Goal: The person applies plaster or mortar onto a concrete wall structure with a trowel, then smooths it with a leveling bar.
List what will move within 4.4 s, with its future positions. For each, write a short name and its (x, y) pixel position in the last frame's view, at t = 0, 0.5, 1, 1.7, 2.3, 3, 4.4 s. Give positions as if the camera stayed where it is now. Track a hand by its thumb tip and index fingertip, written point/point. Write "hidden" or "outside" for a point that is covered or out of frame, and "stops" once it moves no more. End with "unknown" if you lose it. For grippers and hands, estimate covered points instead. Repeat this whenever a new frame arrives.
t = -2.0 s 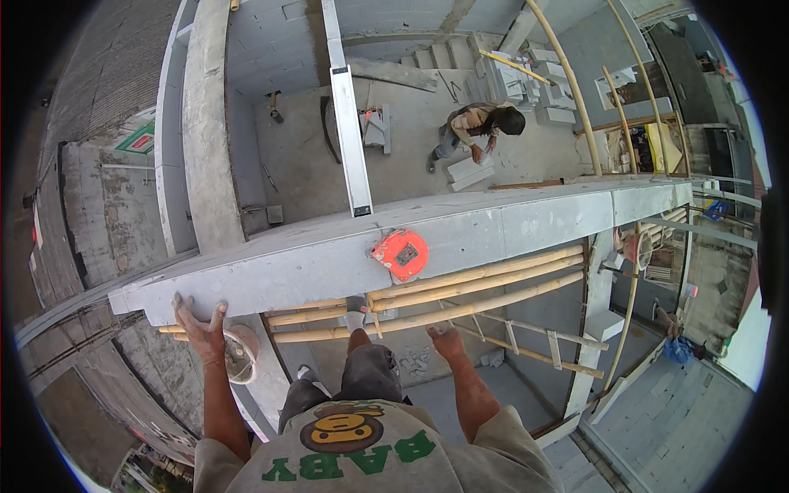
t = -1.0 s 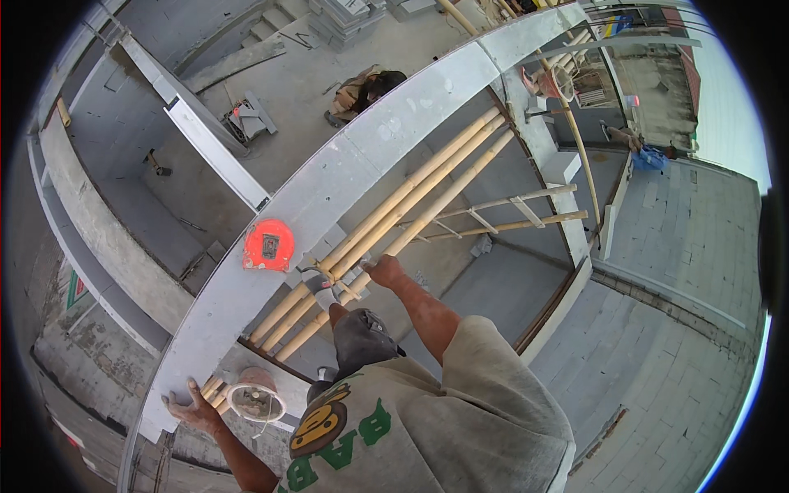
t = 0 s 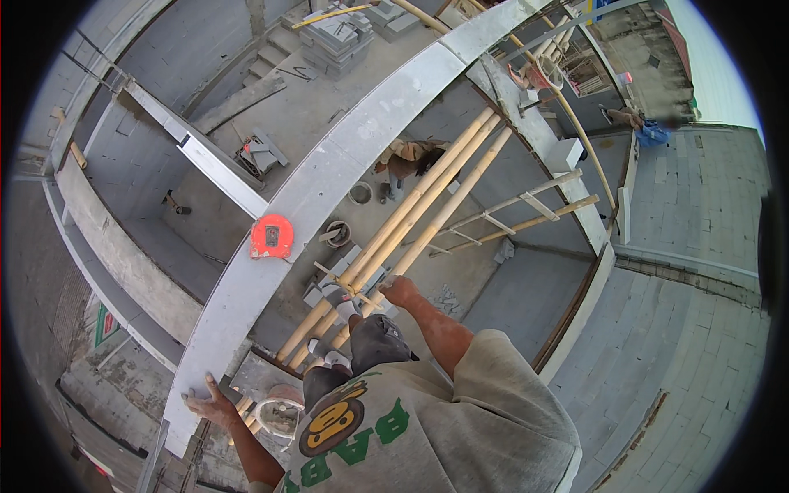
left hand: (208, 376)/(187, 392) (210, 367)/(189, 382) (210, 363)/(190, 378) (198, 360)/(180, 377) (222, 347)/(200, 363) (270, 309)/(240, 304) (344, 184)/(329, 169)
right hand: (378, 287)/(387, 285) (401, 314)/(411, 312) (424, 346)/(432, 346) (440, 319)/(443, 319) (486, 282)/(485, 287) (482, 254)/(482, 257) (483, 205)/(485, 210)

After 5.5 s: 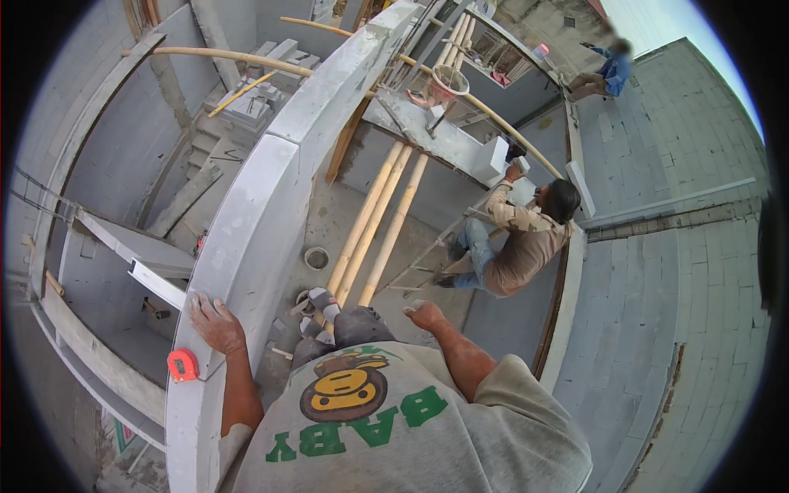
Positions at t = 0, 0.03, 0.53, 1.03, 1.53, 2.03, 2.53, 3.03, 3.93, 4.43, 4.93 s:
light gray concrete block: (491, 157) (491, 157) (491, 157) (491, 157) (491, 157) (491, 157) (491, 157) (491, 157) (487, 166) (477, 158) (466, 156)
left hand: (217, 302)/(202, 294) (217, 302)/(202, 294) (213, 303)/(197, 297) (241, 262)/(217, 265) (253, 240)/(227, 240) (276, 207)/(255, 191) (277, 204)/(257, 189) (317, 105)/(293, 101) (299, 66)/(273, 74) (317, 66)/(290, 80) (335, 76)/(314, 85)
right hand: (403, 309)/(412, 308) (405, 311)/(413, 311) (415, 300)/(422, 303) (431, 227)/(438, 234) (438, 222)/(442, 227) (458, 247)/(461, 256) (453, 252)/(457, 259) (462, 193)/(467, 200) (491, 163)/(506, 167) (480, 157)/(496, 163) (469, 164)/(475, 155)

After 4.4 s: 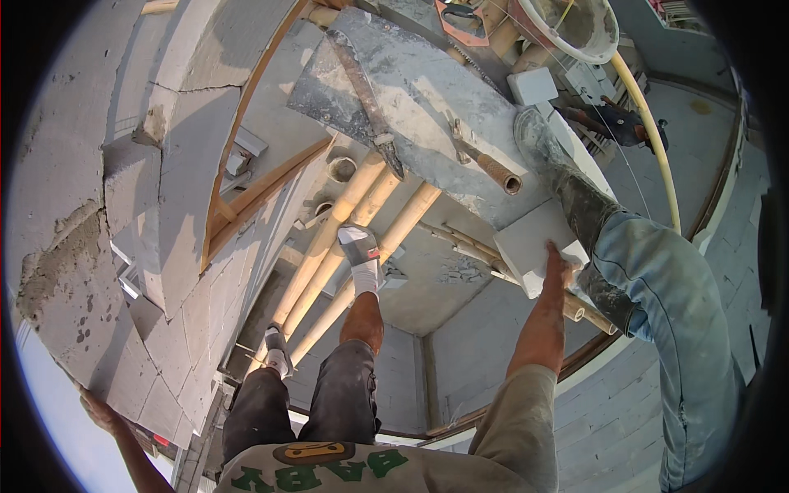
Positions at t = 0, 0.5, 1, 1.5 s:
light gray concrete block: (539, 244) (446, 338) (292, 376) (291, 412)
left hand: (77, 385)/(82, 381) (93, 385)/(93, 377) (289, 415)/(229, 363) (273, 419)/(245, 370)
right hand: (547, 244)/(572, 265) (441, 357)/(489, 318) (329, 409)/(336, 360) (321, 432)/(275, 387)

